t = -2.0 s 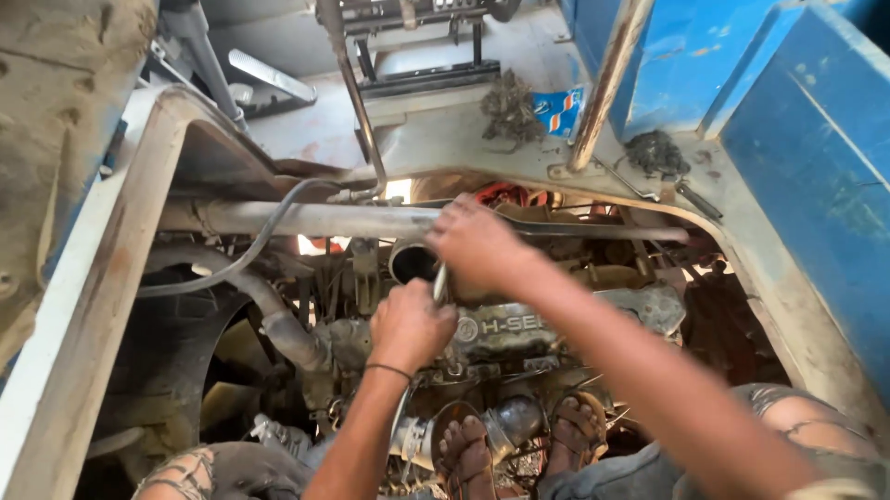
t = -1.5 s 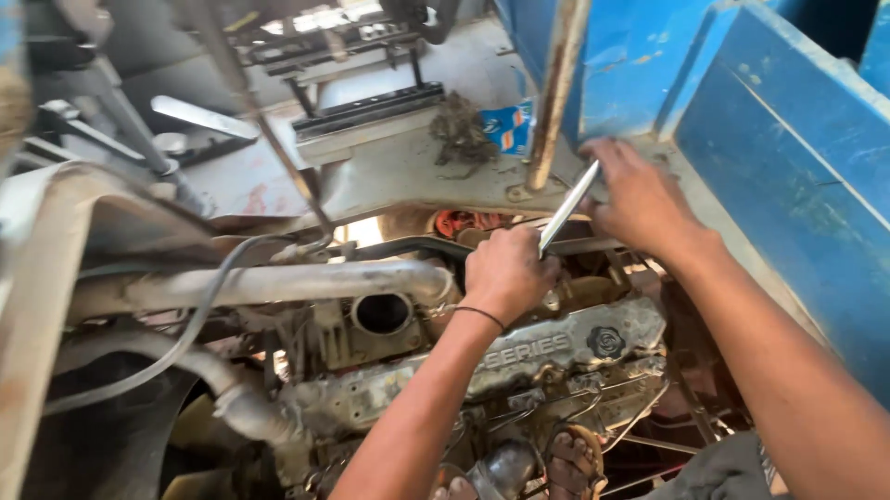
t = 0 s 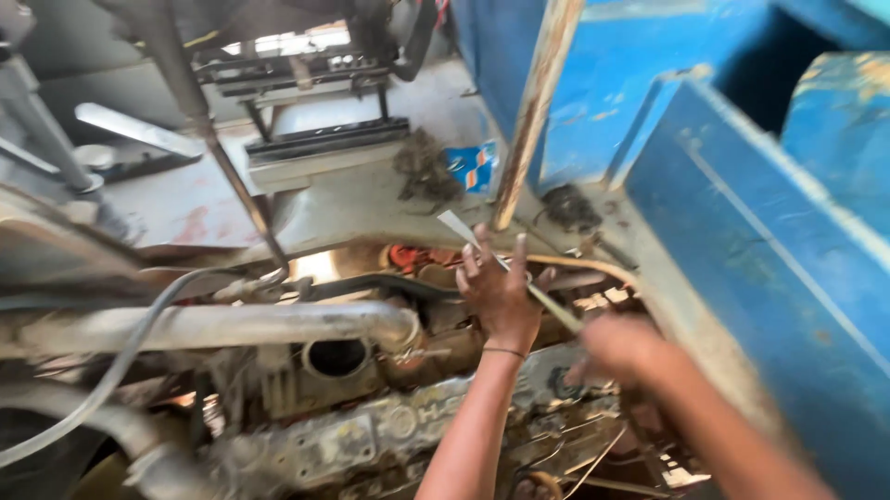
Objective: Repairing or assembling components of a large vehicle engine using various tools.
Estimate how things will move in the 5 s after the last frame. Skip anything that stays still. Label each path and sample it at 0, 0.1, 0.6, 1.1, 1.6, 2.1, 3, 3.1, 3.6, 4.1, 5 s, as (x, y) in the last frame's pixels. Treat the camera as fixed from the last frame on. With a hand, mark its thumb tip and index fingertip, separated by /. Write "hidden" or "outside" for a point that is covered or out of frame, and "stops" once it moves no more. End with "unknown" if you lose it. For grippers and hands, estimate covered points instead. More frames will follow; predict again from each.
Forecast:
steel sliding T-handle socket wrench: (521, 281) (527, 274) (545, 285) (556, 289) (516, 287) (568, 281) (555, 278) (534, 304) (525, 287) (524, 312) (684, 271)
left hand: (541, 272)/(525, 245) (546, 271)/(513, 244) (551, 289)/(554, 268) (568, 302)/(573, 287) (549, 275)/(522, 265) (570, 299)/(558, 279) (588, 279)/(564, 262) (564, 279)/(540, 260) (542, 269)/(537, 270) (553, 296)/(551, 283) (722, 269)/(696, 277)
right hand: (577, 379)/(587, 350) (536, 406)/(532, 361) (609, 359)/(601, 363) (619, 313)/(610, 308) (553, 333)/(556, 319) (589, 254)/(582, 227) (552, 343)/(545, 354) (537, 350)/(531, 349) (541, 248)/(535, 244) (551, 259)/(548, 257) (722, 248)/(711, 233)

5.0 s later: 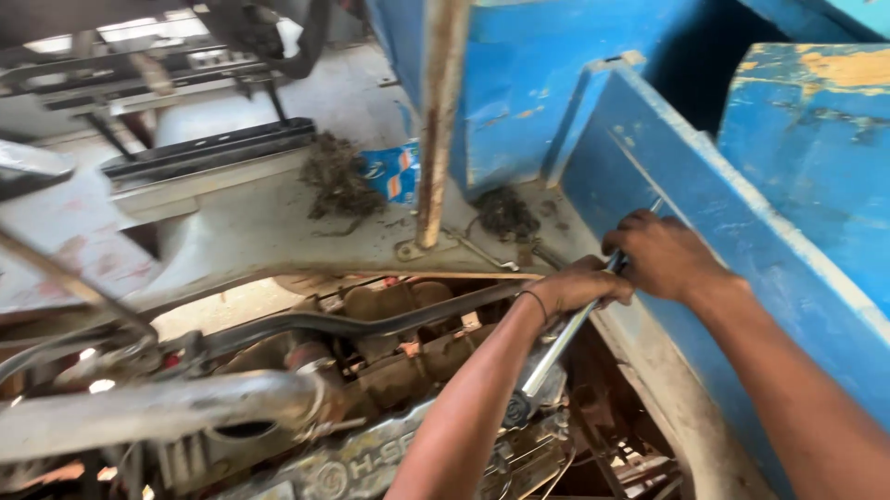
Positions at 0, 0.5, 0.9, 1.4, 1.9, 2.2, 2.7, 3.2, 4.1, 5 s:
left hand: (629, 295)/(605, 303) (618, 298)/(594, 302) (617, 297)/(591, 301) (616, 293)/(589, 301) (598, 288)/(583, 304) (597, 296)/(589, 307) (584, 295)/(599, 299) (590, 313)/(585, 296) (591, 332)/(588, 321) (546, 268)/(548, 257)
right hand: (625, 274)/(613, 256) (612, 279)/(606, 259) (608, 281)/(603, 258) (602, 280)/(598, 255) (595, 281)/(592, 256) (590, 290)/(581, 263) (623, 293)/(611, 275) (608, 324)/(591, 280) (594, 300)/(564, 273) (578, 295)/(584, 290)

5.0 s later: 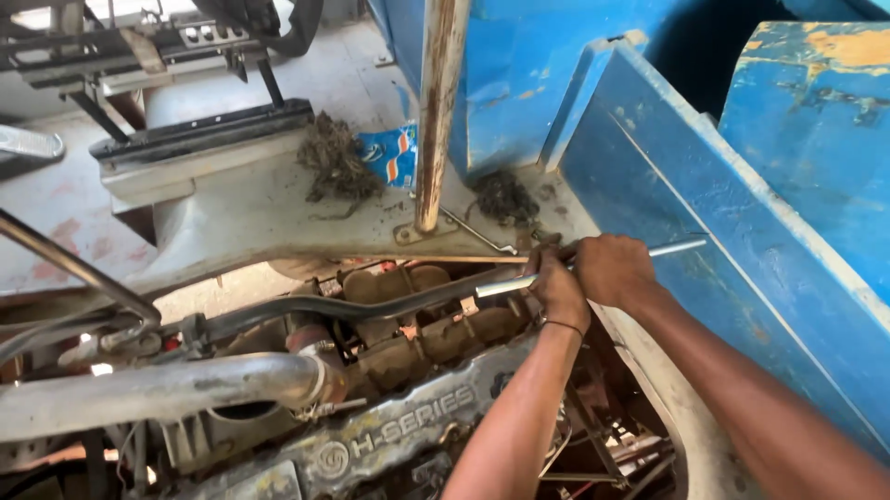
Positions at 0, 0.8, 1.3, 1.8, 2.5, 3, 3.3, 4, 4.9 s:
steel sliding T-handle socket wrench: (584, 268) (607, 280) (610, 366) (619, 378) (627, 379) (634, 380) (623, 377) (639, 387) (652, 362)
left hand: (550, 245)/(551, 234) (601, 315)/(597, 275) (594, 380)/(596, 374) (589, 391)/(591, 376) (600, 384)/(612, 371) (614, 381)/(617, 372) (603, 383)/(609, 375) (600, 391)/(619, 372) (629, 249)/(634, 267)
right hand: (583, 273)/(588, 267) (609, 285)/(603, 276) (605, 378)/(601, 366) (619, 393)/(620, 380) (614, 392)/(612, 383) (639, 422)/(610, 366) (630, 362)/(653, 359) (632, 396)/(657, 387) (628, 354)/(635, 352)

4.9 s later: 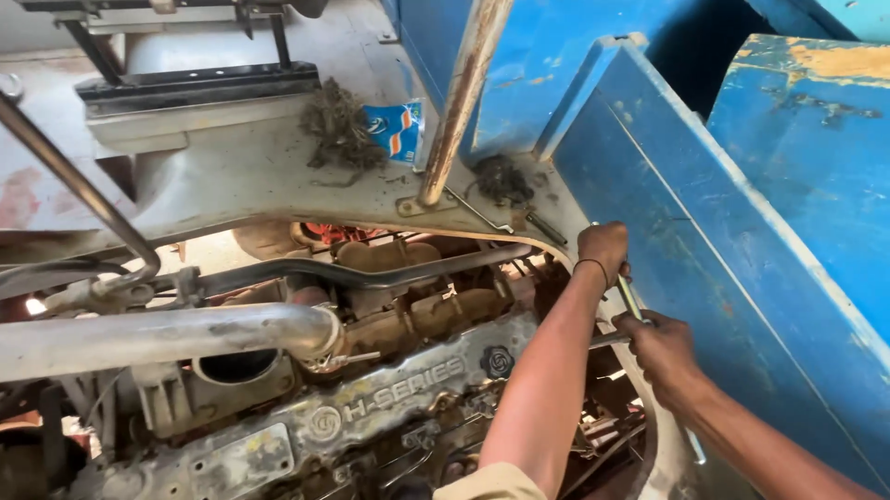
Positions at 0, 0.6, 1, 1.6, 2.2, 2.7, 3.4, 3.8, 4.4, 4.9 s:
steel sliding T-handle socket wrench: (641, 329) (633, 316) (607, 215) (44, 481) outside outside outside outside outside outside
left hand: (622, 227)/(626, 244) (637, 217)/(623, 247) (570, 353)/(566, 258) outside/(134, 480) (69, 464)/(64, 465) (30, 447)/(11, 434) outside (62, 417)/(22, 391) outside outside
right hand: (622, 321)/(626, 321) (618, 307)/(621, 326) (592, 249)/(614, 233) outside outside outside outside outside outside outside

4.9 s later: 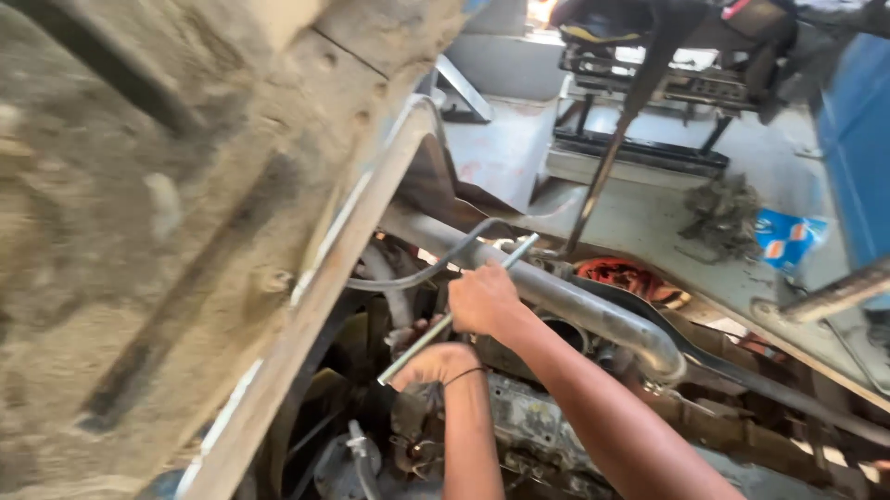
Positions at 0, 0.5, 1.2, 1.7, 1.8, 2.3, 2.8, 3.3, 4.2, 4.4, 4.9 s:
steel sliding T-handle socket wrench: (460, 311) (450, 298) (421, 381) (402, 414) (406, 410) (419, 377) (408, 373) (402, 393) (411, 395) (416, 375) (400, 391)
left hand: (394, 386)/(415, 333) (390, 298)/(404, 304) (449, 394)/(429, 367) (430, 417)/(423, 404) (432, 418)/(424, 411) (426, 398)/(421, 381) (419, 387)/(415, 376) (413, 395)/(413, 375) (378, 406)/(361, 386) (373, 315)/(376, 335) (409, 314)/(399, 322)
right hand: (466, 312)/(471, 305) (452, 296)/(461, 297) (426, 383)/(438, 372) (405, 417)/(409, 406) (405, 416)/(407, 406) (405, 414)/(425, 372) (405, 399)/(438, 390) (399, 423)/(429, 415) (387, 414)/(437, 383) (406, 392)/(436, 390) (405, 431)/(402, 422)

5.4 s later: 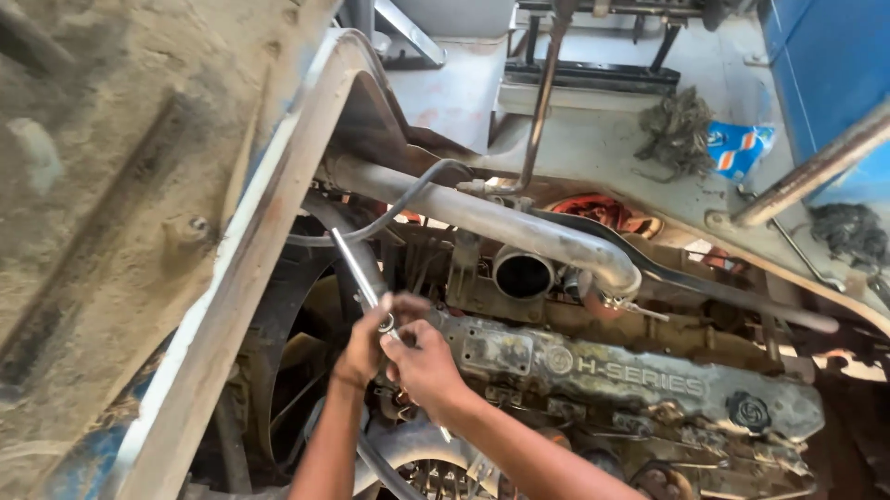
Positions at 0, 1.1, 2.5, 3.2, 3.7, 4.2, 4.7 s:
steel sliding T-handle socket wrench: (388, 325) (418, 380) (411, 266) (429, 253) (448, 265) (465, 288) (470, 309)
left hand: (390, 293)/(409, 302) (370, 296)/(366, 316) (374, 309)/(385, 301) (400, 303)/(393, 310) (394, 297)/(388, 297) (402, 304)/(395, 299) (402, 314)/(394, 305)
right hand: (383, 338)/(389, 341) (463, 447)/(466, 444) (450, 222)/(447, 199) (474, 215)/(476, 202) (511, 244)/(516, 233) (538, 285)/(540, 281) (536, 317)/(546, 317)

